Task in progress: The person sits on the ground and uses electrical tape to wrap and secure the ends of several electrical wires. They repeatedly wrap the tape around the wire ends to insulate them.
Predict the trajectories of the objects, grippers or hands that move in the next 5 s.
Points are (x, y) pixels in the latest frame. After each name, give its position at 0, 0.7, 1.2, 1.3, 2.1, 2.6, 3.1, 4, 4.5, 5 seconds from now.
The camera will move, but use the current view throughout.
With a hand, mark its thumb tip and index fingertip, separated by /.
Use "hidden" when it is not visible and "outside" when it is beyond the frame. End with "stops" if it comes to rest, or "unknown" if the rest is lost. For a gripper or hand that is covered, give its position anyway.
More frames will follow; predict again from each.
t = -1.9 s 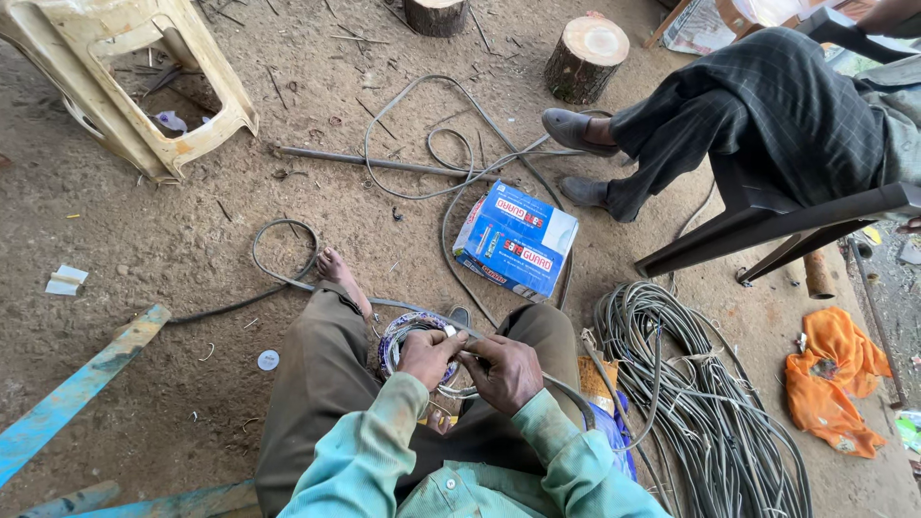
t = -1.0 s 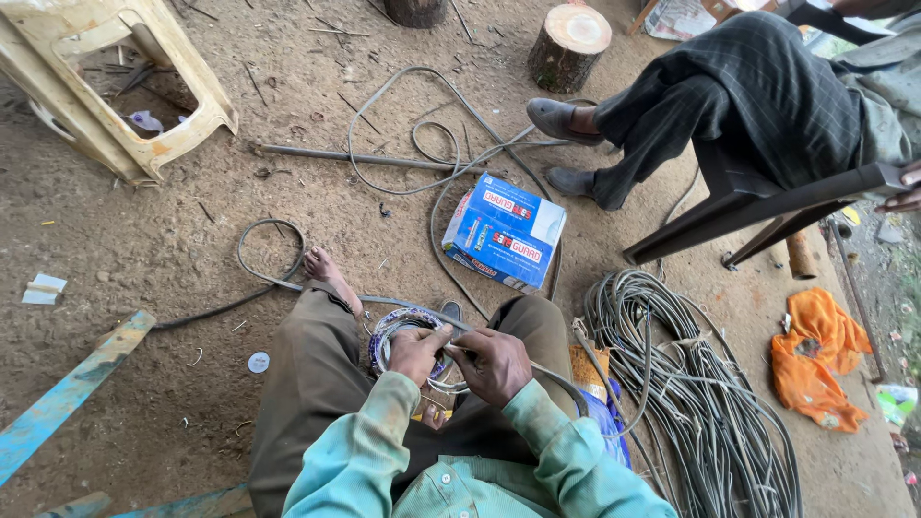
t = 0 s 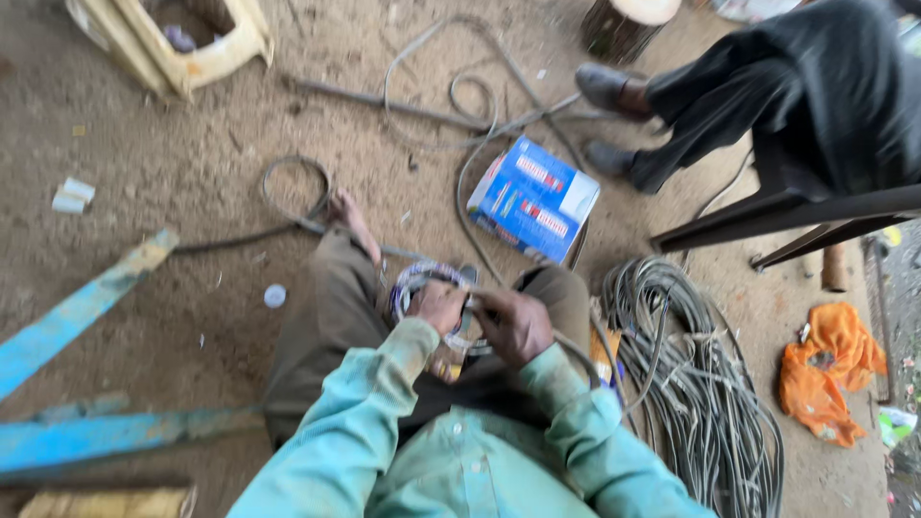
white electrical tape roll: hidden (466, 280) (463, 314) (461, 293) (469, 308) (474, 313) (457, 271) (460, 270) (460, 291) (460, 310)
grey cable with taped wire ends: (481, 305) (485, 307) (484, 304) (483, 300) (481, 299) (480, 297) (478, 291) (483, 287) (477, 288) (476, 280)
left hand: (467, 286)/(459, 301) (483, 289)/(481, 295) (469, 304)/(470, 314) (468, 301)/(472, 304) (465, 294)/(470, 309) (477, 280)/(474, 305) (465, 282)/(468, 281) (455, 285)/(460, 278) (475, 271)/(470, 283) (459, 280)/(463, 295)
right hand: (473, 310)/(477, 301) (477, 309)/(483, 302) (481, 304)/(481, 303) (480, 303)/(477, 299) (479, 295)/(480, 295) (472, 299)/(475, 291) (480, 294)/(480, 291) (478, 292)/(476, 283) (467, 293)/(471, 285) (469, 283)/(470, 286)

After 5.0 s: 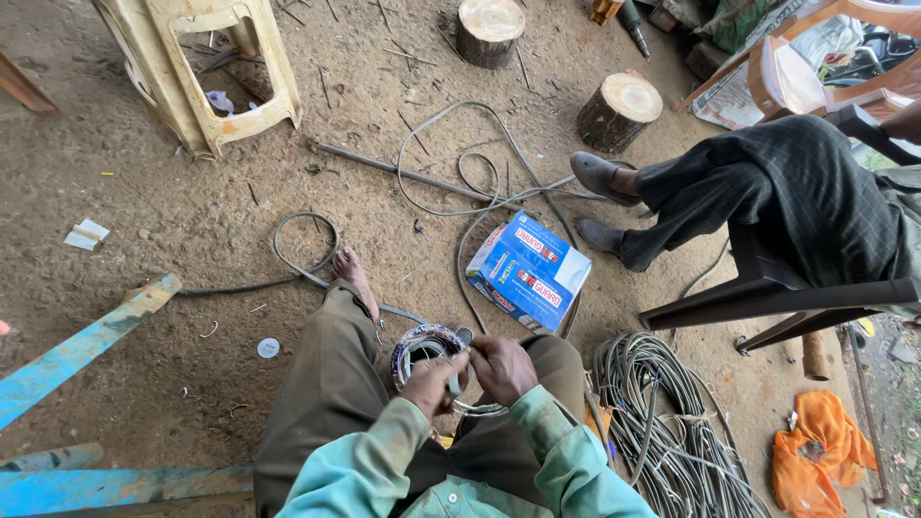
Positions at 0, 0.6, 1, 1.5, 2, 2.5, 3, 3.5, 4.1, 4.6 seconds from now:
white electrical tape roll: (456, 380) (453, 363) (451, 350) (466, 375) (450, 333) (466, 366) (458, 342) (457, 362) (463, 365) (454, 342)
left hand: (457, 349)/(460, 364) (462, 346)/(456, 357) (439, 340)/(453, 348) (475, 343)/(469, 359) (461, 342)/(461, 334) (452, 337)/(452, 350) (470, 339)/(471, 352) (459, 344)/(464, 355) (449, 339)/(451, 357) (467, 341)/(465, 354)

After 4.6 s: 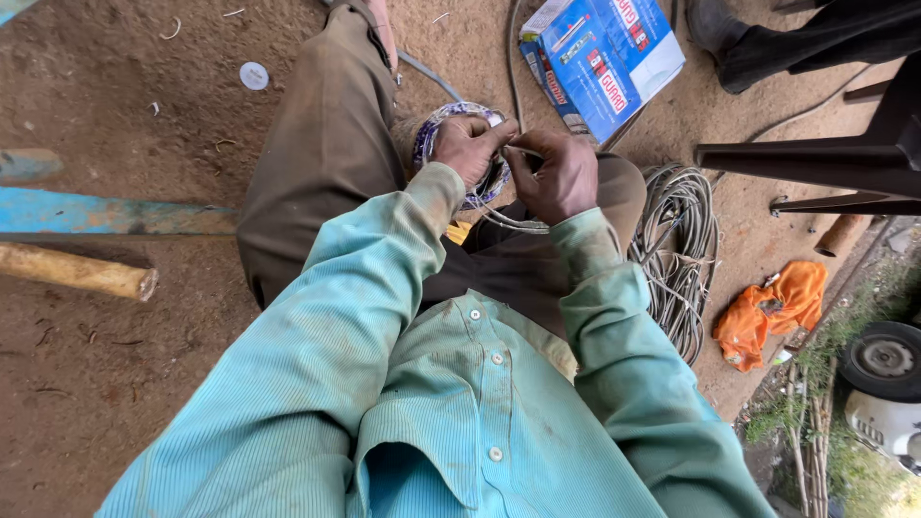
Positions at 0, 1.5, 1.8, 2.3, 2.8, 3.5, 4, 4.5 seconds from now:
white electrical tape roll: (495, 122) (485, 117) (478, 133) (488, 161) (493, 167) (482, 116) (395, 9) (360, 90)
grey cable with taped wire ends: (515, 150) (518, 150) (511, 152) (510, 138) (511, 149) (511, 154) (503, 177) (491, 156)
left hand: (514, 125)/(505, 142) (500, 124)/(500, 119) (509, 130)/(501, 148) (486, 125)/(490, 145) (501, 135)/(496, 156) (498, 123)/(499, 119) (440, 29)/outside (381, 103)/(353, 113)
right hand: (510, 150)/(515, 143) (514, 156)/(510, 143) (503, 156)/(508, 149) (509, 141)/(509, 140) (499, 155)/(506, 147) (501, 156)/(502, 147) (497, 174)/(500, 169) (485, 160)/(496, 155)

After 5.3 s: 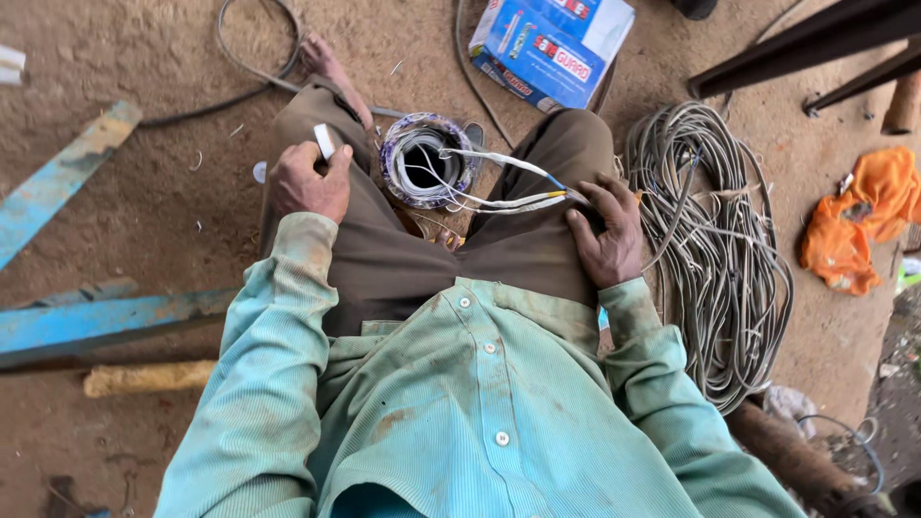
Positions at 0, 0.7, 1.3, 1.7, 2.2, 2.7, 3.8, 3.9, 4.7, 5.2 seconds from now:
white electrical tape roll: (325, 141) (339, 140) (350, 142) (355, 145) (349, 149) (347, 149) (417, 189) (425, 192) (485, 185) (485, 194)
grey cable with taped wire ends: (564, 193) (531, 203) (531, 187) (530, 189) (532, 195) (542, 194) (513, 173) (510, 175) (498, 184) (498, 182)
left hand: (349, 149)/(325, 159) (355, 151)/(337, 151) (361, 154)/(343, 156) (364, 158)/(346, 160) (363, 162)/(341, 168) (361, 161)/(340, 169) (428, 221)/(432, 196) (428, 226)/(438, 197) (481, 198)/(485, 190) (478, 203)/(483, 195)
right hand: (572, 212)/(583, 184) (539, 219)/(551, 202) (523, 213)/(539, 187) (513, 208)/(532, 189) (518, 212)/(533, 189) (528, 207)/(541, 193) (489, 182)/(506, 145) (489, 190)/(508, 134) (499, 192)/(498, 155) (498, 189)/(496, 171)

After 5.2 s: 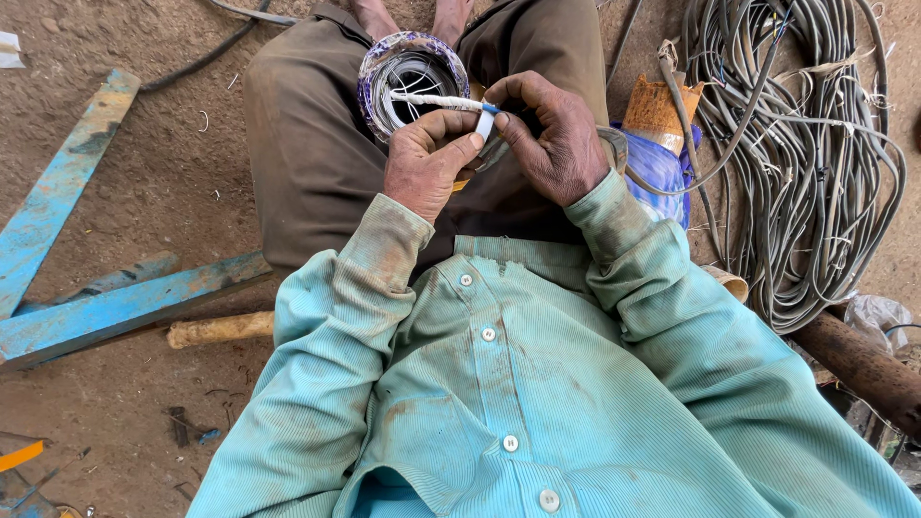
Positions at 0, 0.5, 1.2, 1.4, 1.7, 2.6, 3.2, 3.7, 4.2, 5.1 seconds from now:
white electrical tape roll: (485, 124) (484, 126) (477, 69) (466, 86) (468, 126) (467, 127) (456, 68) (467, 111) (461, 128) (456, 117)
grey cable with taped wire ends: (495, 109) (492, 107) (496, 107) (494, 109) (487, 111) (481, 108) (487, 106) (490, 97) (478, 104) (473, 96)
left hand: (477, 137)/(484, 125) (477, 142)/(482, 128) (497, 103)/(483, 81) (483, 89)/(471, 97) (469, 82)/(459, 95) (466, 79)/(455, 94) (478, 83)/(466, 89) (482, 110)/(473, 97) (462, 71)/(452, 100) (465, 68)/(450, 93)
right hand: (496, 118)/(492, 96) (496, 116)/(493, 102) (494, 117)/(493, 109) (485, 119)/(495, 107) (484, 114)/(489, 102) (481, 115)/(485, 101) (480, 115)/(484, 101) (487, 101)/(487, 98) (471, 112)/(474, 94) (467, 107)/(473, 90)

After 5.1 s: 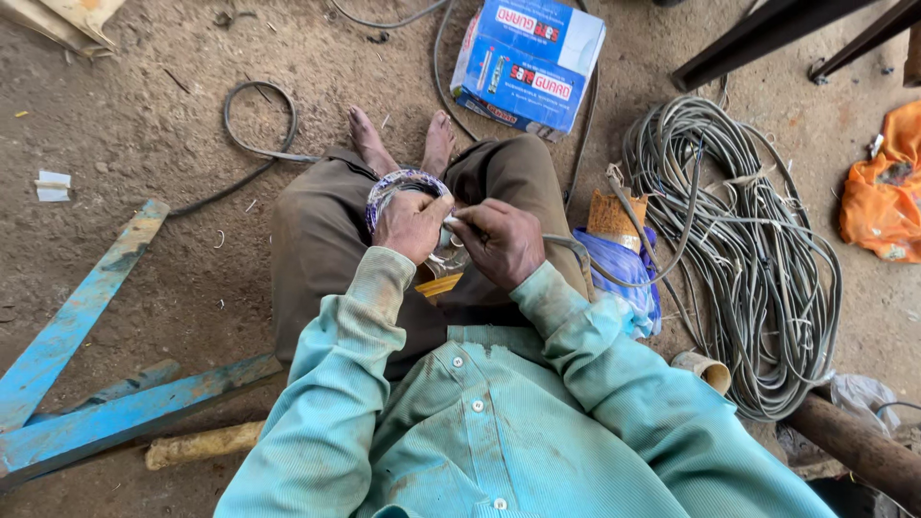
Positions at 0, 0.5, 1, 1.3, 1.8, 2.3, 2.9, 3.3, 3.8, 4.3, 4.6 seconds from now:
white electrical tape roll: (445, 235) (451, 224) (447, 238) (447, 232) (438, 198) (448, 237) (444, 241) (453, 225) (442, 195) (461, 229) (450, 183)
left hand: (451, 199)/(438, 216) (464, 232)/(465, 220) (446, 196)/(438, 219) (449, 232)/(442, 232) (455, 204)/(441, 213) (453, 236)/(452, 236) (444, 195)/(432, 219) (452, 238)/(452, 230) (459, 198)/(444, 208) (462, 238)/(460, 235) (472, 200)/(451, 200)

